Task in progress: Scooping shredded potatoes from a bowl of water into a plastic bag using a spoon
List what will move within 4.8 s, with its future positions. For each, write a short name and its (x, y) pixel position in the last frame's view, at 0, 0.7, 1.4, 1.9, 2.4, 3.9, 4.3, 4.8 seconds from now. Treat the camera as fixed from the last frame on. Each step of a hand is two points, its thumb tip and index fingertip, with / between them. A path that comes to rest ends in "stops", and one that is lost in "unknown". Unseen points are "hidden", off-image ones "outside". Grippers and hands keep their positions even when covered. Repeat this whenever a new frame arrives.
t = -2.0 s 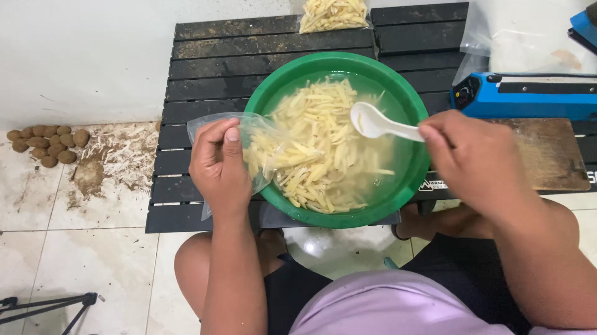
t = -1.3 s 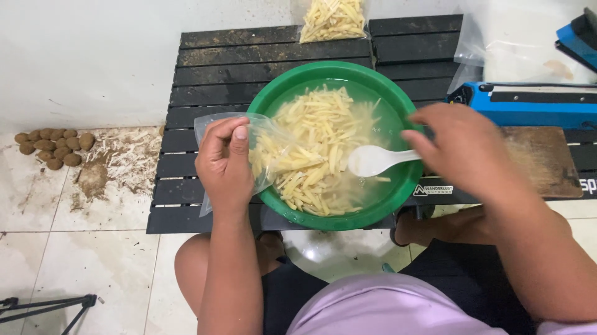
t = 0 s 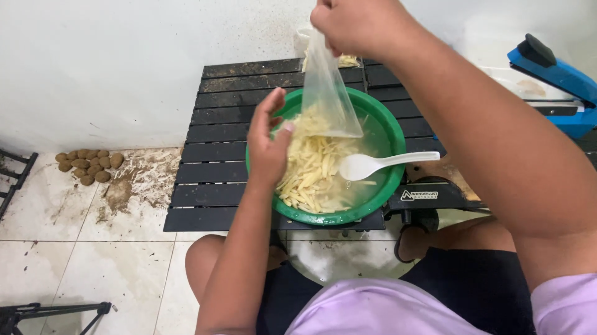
open clear plastic bag with potato strips: (323, 102) (335, 71) (330, 83) (349, 92) (337, 90) (335, 71) (362, 74) (396, 80)
left hand: (289, 124)/(279, 89) (300, 85)/(303, 80) (323, 130)/(313, 99) (323, 127)/(319, 108) (303, 98)/(308, 96) (279, 68)/(288, 77) (351, 92)/(351, 85) (340, 137)/(357, 87)

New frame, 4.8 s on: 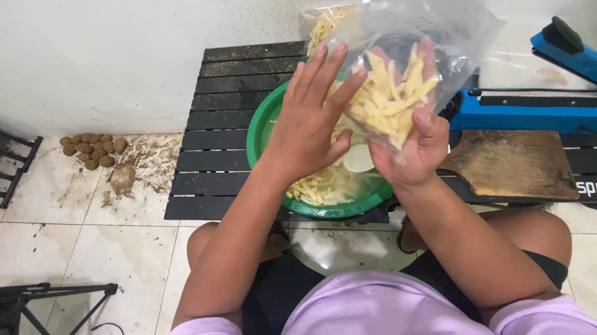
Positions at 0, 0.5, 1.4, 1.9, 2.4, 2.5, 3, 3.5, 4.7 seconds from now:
open clear plastic bag with potato strips: (406, 70) (349, 113) (311, 67) (310, 69) (325, 80) (323, 86) (327, 89) (291, 65) (298, 54)
left hand: (342, 131)/(362, 77) (307, 130)/(324, 111) (262, 61)/(285, 47) (268, 66)/(290, 64) (293, 70)/(306, 63) (297, 69)/(307, 60) (292, 73)/(306, 63) (248, 76)/(257, 54) (260, 95)/(264, 82)
right hand: (415, 118)/(421, 43) (377, 113)/(321, 95) (354, 75)/(366, 7) (377, 84)/(371, 52) (338, 75)/(341, 35) (336, 82)/(332, 44) (342, 74)/(343, 54) (387, 25)/(384, 5) outside/(335, 24)

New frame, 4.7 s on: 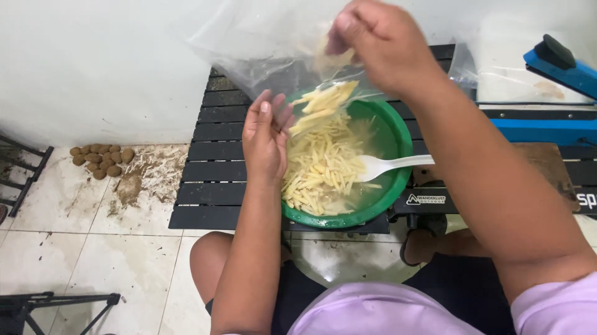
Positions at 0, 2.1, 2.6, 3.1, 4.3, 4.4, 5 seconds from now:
open clear plastic bag with potato strips: (298, 70) (208, 108) (226, 142) (234, 165) (228, 163) (237, 162) (236, 159)
left hand: (263, 108)/(267, 95) (168, 190)/(186, 179) (163, 197)/(192, 134) (169, 186)/(194, 140) (179, 174)/(202, 144) (177, 175)/(199, 147) (169, 177)/(187, 151)
right hand: (340, 19)/(333, 43) (159, 46)/(176, 59) (280, 155)/(290, 157) (303, 169)/(275, 166) (251, 149)/(229, 131) (284, 173)/(258, 112) (404, 162)/(414, 158)

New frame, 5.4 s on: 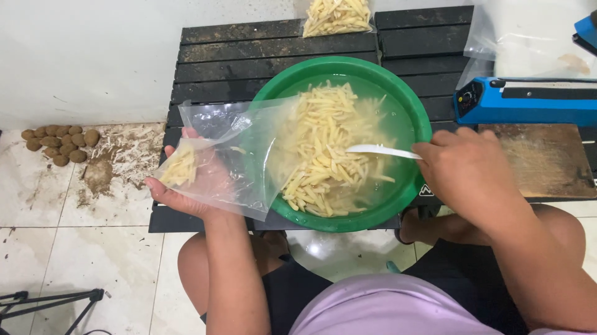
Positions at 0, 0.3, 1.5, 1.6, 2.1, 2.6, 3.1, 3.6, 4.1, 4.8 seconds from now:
white plastic spoon: (392, 152) (390, 140) (381, 167) (383, 167) (393, 195) (395, 206) (398, 190) (398, 188) (393, 202) (393, 200)
left hand: (148, 180)/(170, 150) (146, 182)/(171, 152) (152, 179)/(175, 151) (151, 178)/(175, 150) (154, 179)/(177, 150) (157, 178)/(181, 149) (159, 175)/(183, 149) stops
right hand: (423, 162)/(423, 159) (435, 151)/(424, 150) (395, 174)/(393, 163) (399, 176)/(396, 164) (422, 211)/(413, 196) (446, 210)/(424, 206) (446, 178)/(437, 187) (453, 180)/(437, 184) (444, 197)/(428, 200) (444, 196)/(428, 199)

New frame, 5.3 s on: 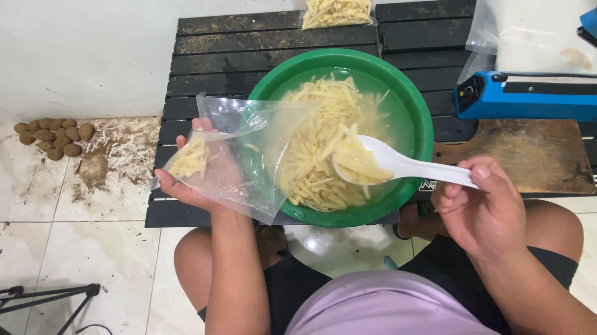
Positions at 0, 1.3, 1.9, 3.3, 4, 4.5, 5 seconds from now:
white plastic spoon: (403, 166) (227, 166) (243, 190) (227, 170) (251, 149) (422, 134) (416, 144)
open clear plastic bag with potato strips: (236, 154) (227, 166) (225, 163) (230, 170) (227, 165) (215, 157) (202, 163)
left hand: (159, 172)/(183, 143) (155, 179)/(181, 135) (156, 179)/(181, 141) (156, 176)/(184, 136) (154, 176)/(183, 140) (138, 183)/(175, 135) (135, 187)/(160, 130)
right hand: (475, 171)/(463, 172) (253, 163)/(241, 163) (282, 206)/(283, 205) (267, 194)/(262, 191) (314, 165)/(297, 163) (485, 149)/(483, 141) (446, 157)/(440, 146)

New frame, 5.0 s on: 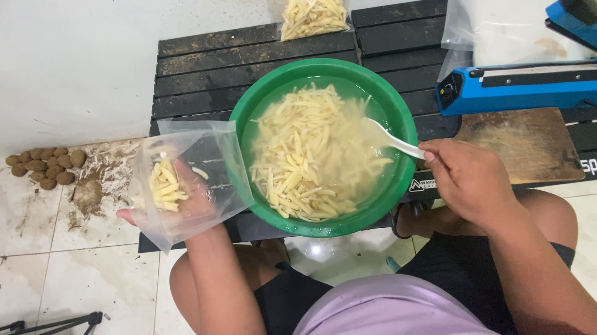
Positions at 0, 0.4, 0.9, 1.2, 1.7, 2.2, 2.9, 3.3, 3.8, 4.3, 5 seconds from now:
white plastic spoon: (399, 144) (387, 175) (374, 194) (378, 190) (379, 191) (372, 193) (369, 195) (367, 201) (368, 203) (365, 198) (371, 179)
open clear plastic bag with potato strips: (188, 181) (195, 176) (200, 174) (202, 171) (206, 168) (207, 167) (211, 165) stops
left hand: (121, 213)/(144, 152) (127, 206)/(150, 161) (130, 204)/(154, 164) (135, 202)/(157, 163) (138, 198)/(159, 159) (138, 198)/(162, 156) (141, 196)/(166, 152) (144, 195)/(168, 152) (144, 195)/(168, 154) (143, 195)/(169, 158) (145, 194)/(169, 152)
right hand: (430, 155)/(423, 144) (418, 167)/(406, 172) (410, 187)/(397, 189) (427, 189)/(412, 186) (439, 186)/(423, 182) (419, 185)/(405, 187) (412, 184)/(400, 190) (418, 196)/(403, 196) (424, 206)/(408, 200) (411, 189)/(397, 191) (427, 174)/(414, 177)

